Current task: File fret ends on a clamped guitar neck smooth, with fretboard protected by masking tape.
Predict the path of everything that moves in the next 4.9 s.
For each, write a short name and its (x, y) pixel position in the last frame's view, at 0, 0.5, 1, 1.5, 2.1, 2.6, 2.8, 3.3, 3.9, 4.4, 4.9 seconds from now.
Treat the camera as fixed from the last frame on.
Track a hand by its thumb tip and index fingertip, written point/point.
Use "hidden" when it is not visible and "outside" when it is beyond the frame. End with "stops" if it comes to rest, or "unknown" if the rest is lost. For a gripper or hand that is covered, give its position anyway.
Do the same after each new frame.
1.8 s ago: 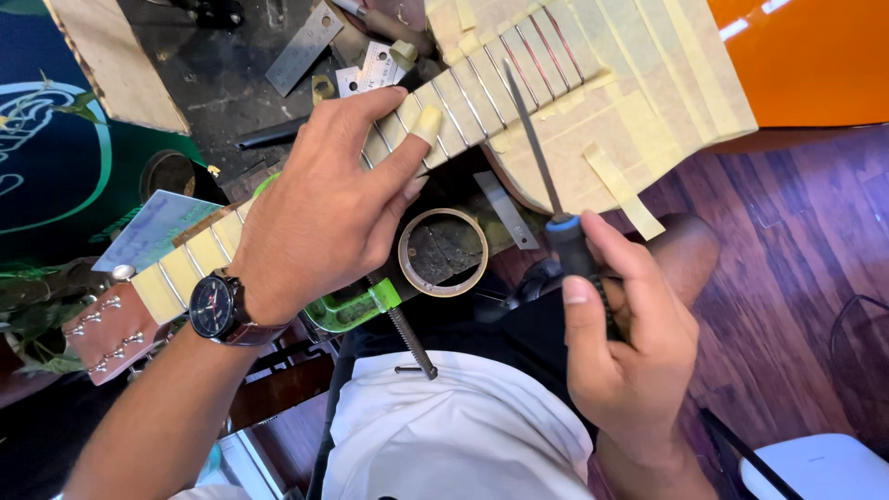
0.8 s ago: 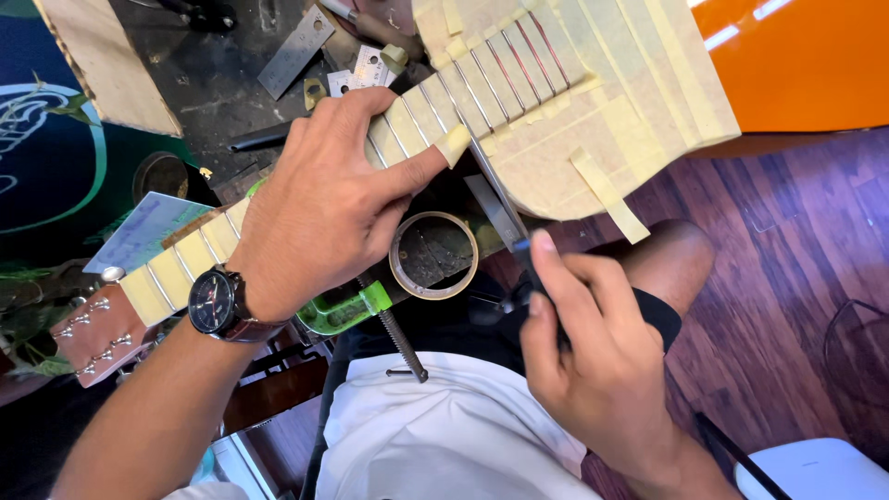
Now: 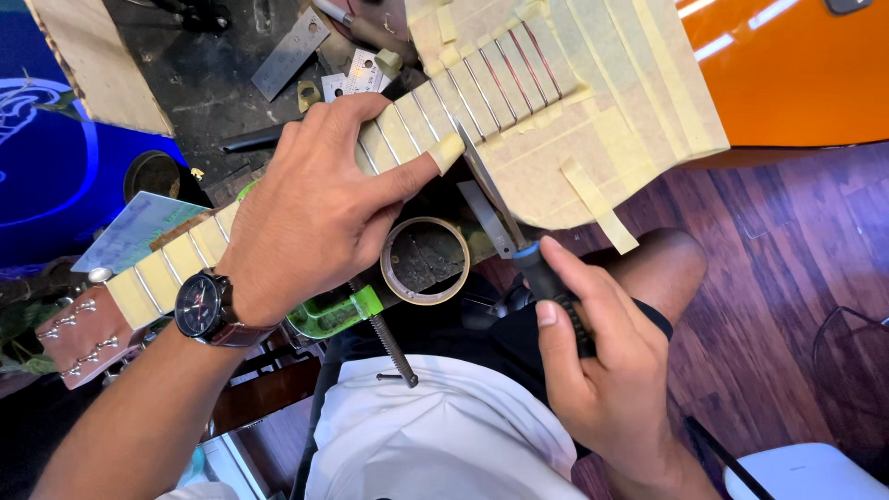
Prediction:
metal file with black and blue handle: (521, 243) (517, 251) (518, 240) (531, 237) (603, 264) (606, 275) (609, 273) (608, 275) (607, 273) (570, 287) (493, 262)
left hand: (392, 200)/(435, 159) (393, 202)/(438, 162) (390, 203)/(437, 164) (404, 195)/(461, 147) (441, 162)/(426, 111) (475, 177)/(464, 89) (473, 175)/(466, 95) (453, 154)/(438, 88) (453, 161)/(465, 144) (382, 197)/(365, 132) (381, 205)/(389, 186)
right hand: (553, 303)/(550, 248) (538, 306)/(536, 251) (541, 300)/(534, 246) (544, 296)/(542, 253) (599, 334)/(639, 286) (609, 339)/(644, 293) (613, 337)/(646, 291) (613, 339)/(645, 293) (615, 336)/(644, 293) (586, 355)/(615, 293) (524, 332)/(527, 268)

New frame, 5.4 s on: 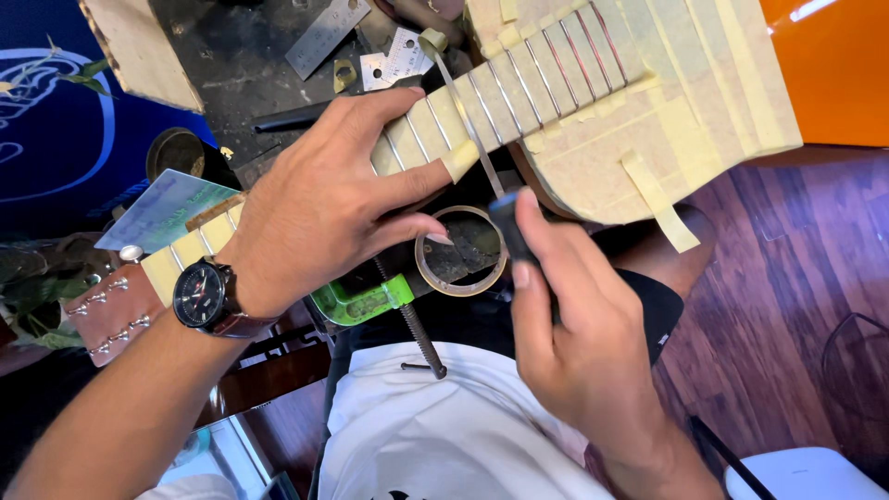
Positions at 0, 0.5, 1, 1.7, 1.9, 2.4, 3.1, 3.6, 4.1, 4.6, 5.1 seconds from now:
metal file with black and blue handle: (500, 196) (509, 210) (591, 285) (581, 287) (567, 274) (526, 266) (500, 199) (518, 244) (504, 210) (489, 177) (485, 168)
left hand: (448, 227)/(439, 173) (443, 206)/(432, 159) (448, 191)/(413, 165) (444, 186)/(405, 141) (445, 187)/(420, 151) (402, 197)/(440, 181) (404, 199)/(443, 166) (408, 197)/(441, 164) (410, 198)/(442, 165) (409, 201)/(443, 176) (410, 197)/(439, 166)
right hand: (532, 276)/(526, 207) (547, 277)/(542, 211) (613, 358)/(631, 297) (595, 359)/(616, 298) (584, 347)/(596, 291) (543, 326)/(543, 281) (520, 276)/(514, 213) (528, 304)/(531, 237) (516, 278)/(519, 208) (510, 266)/(499, 194) (511, 266)/(496, 184)

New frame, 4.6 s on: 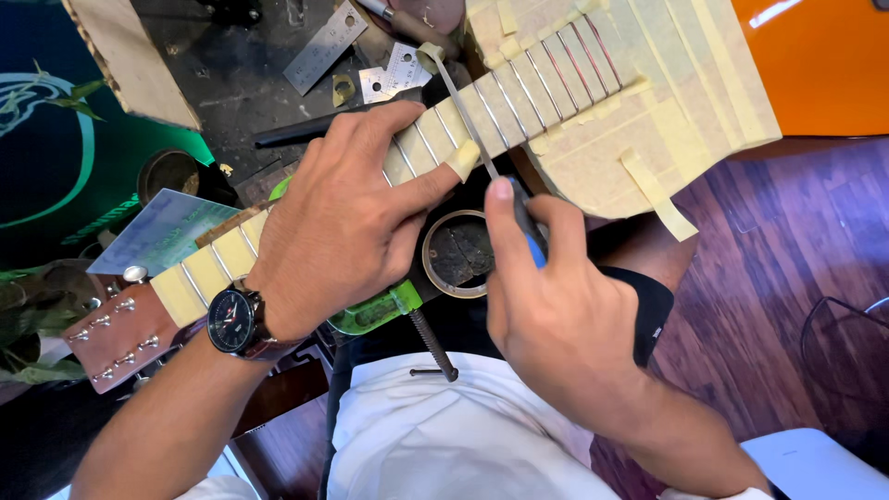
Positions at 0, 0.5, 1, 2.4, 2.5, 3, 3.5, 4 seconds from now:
metal file with black and blue handle: (495, 176) (490, 168) (512, 206) (498, 175) (531, 237) (523, 246) (501, 194) (502, 206)
right hand: (517, 262)/(505, 193) (519, 262)/(503, 183) (528, 274)/(527, 207) (519, 257)/(519, 187) (544, 294)/(546, 230) (543, 305)/(541, 246) (522, 267)/(520, 199) (523, 273)/(511, 213)

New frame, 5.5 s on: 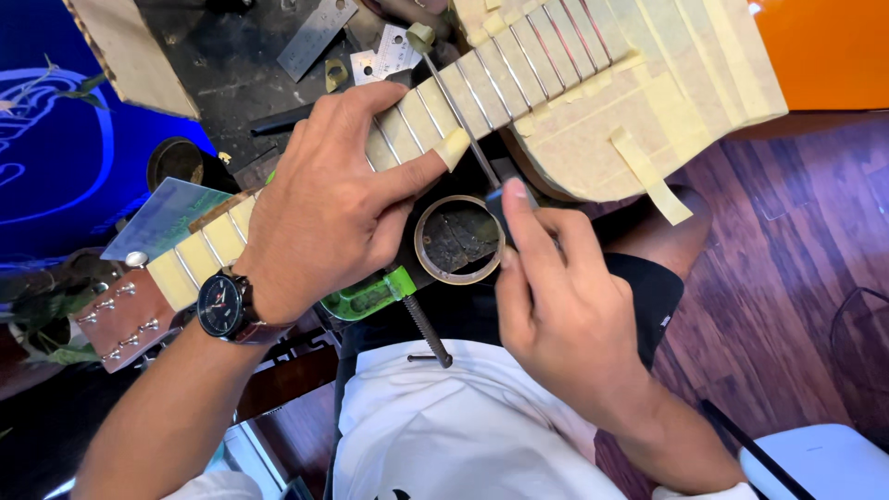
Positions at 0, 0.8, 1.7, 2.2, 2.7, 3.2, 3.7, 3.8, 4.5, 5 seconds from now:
metal file with black and blue handle: (496, 186) (521, 218) (492, 161) (552, 224) (529, 250) (503, 202) (473, 147) (502, 200) (483, 161) (517, 184)
left hand: (403, 188)/(440, 164) (397, 183)/(441, 163) (406, 182)/(440, 163) (448, 204)/(451, 173) (445, 187)/(434, 165) (445, 180)/(431, 158) (446, 182)/(428, 159) (444, 182)/(431, 159) (444, 184)/(436, 171) (446, 191)/(439, 171)
right hand: (519, 260)/(516, 199) (553, 280)/(557, 221) (518, 231)/(517, 167) (571, 287)/(583, 227) (549, 300)/(544, 249) (517, 265)/(513, 205) (497, 223)/(492, 155) (528, 263)/(525, 197) (515, 234)/(511, 170) (544, 242)/(541, 179)

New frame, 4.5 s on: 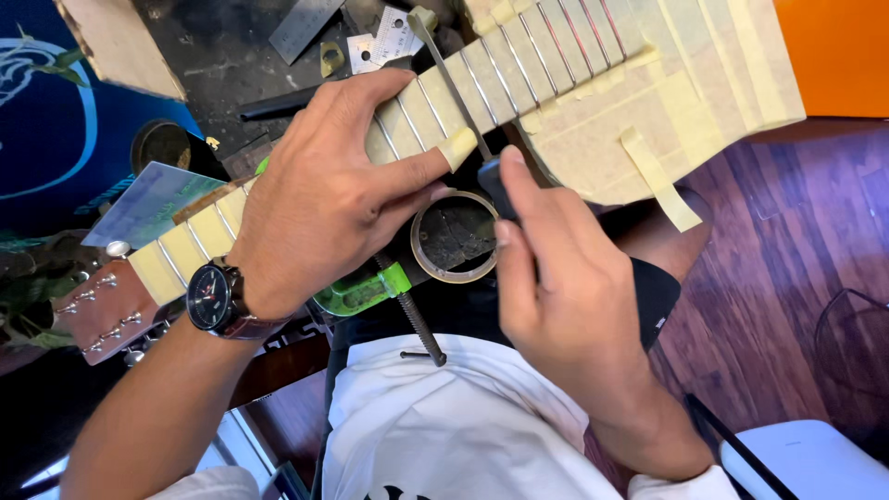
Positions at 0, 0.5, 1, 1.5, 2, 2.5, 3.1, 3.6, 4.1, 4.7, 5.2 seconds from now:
metal file with black and blue handle: (488, 158) (522, 184) (534, 254) (530, 256) (503, 207) (531, 226) (527, 243) (483, 151) (486, 153) (528, 253) (508, 219)
left hand: (446, 180)/(438, 166) (448, 188)/(441, 167) (445, 183)/(438, 166) (445, 186)/(436, 166) (448, 182)/(433, 169) (446, 182)/(436, 164) (449, 182)/(439, 166) (449, 176)/(427, 149) (449, 182)/(438, 161) stops
right hand: (518, 236)/(516, 169) (548, 245)/(547, 179) (559, 315)/(560, 252) (545, 313)/(549, 257) (527, 280)/(528, 218) (563, 293)/(562, 226) (552, 301)/(553, 235) (513, 229)/(515, 155) (520, 232)/(519, 157) (548, 311)/(550, 250) (526, 281)/(526, 221)

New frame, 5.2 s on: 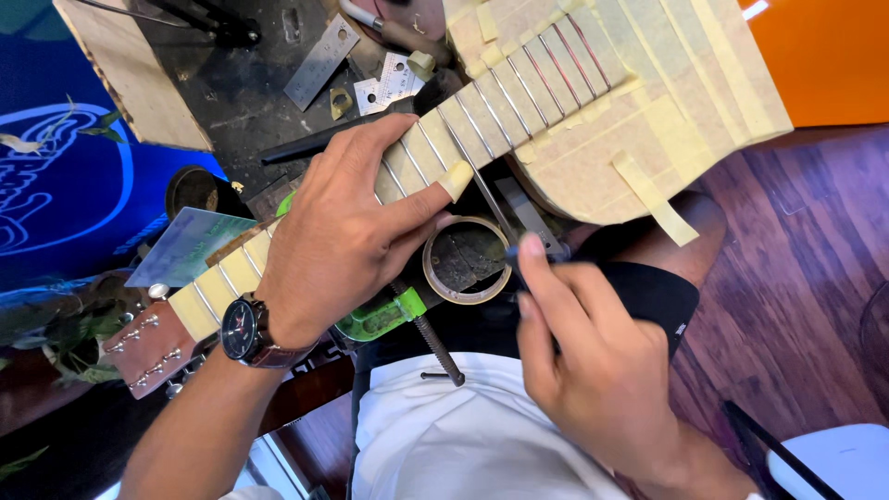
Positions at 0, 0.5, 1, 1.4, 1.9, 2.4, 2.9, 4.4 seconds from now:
metal file with black and blue handle: (513, 243) (526, 266) (532, 271) (525, 254) (487, 188) (493, 201) (513, 225) (486, 182)
right hand: (534, 301)/(530, 244) (557, 320)/(548, 270) (549, 321)/(534, 273) (540, 315)/(535, 254) (510, 265)/(504, 200) (527, 274)/(494, 215) (543, 296)/(514, 234) (510, 259)/(497, 195)

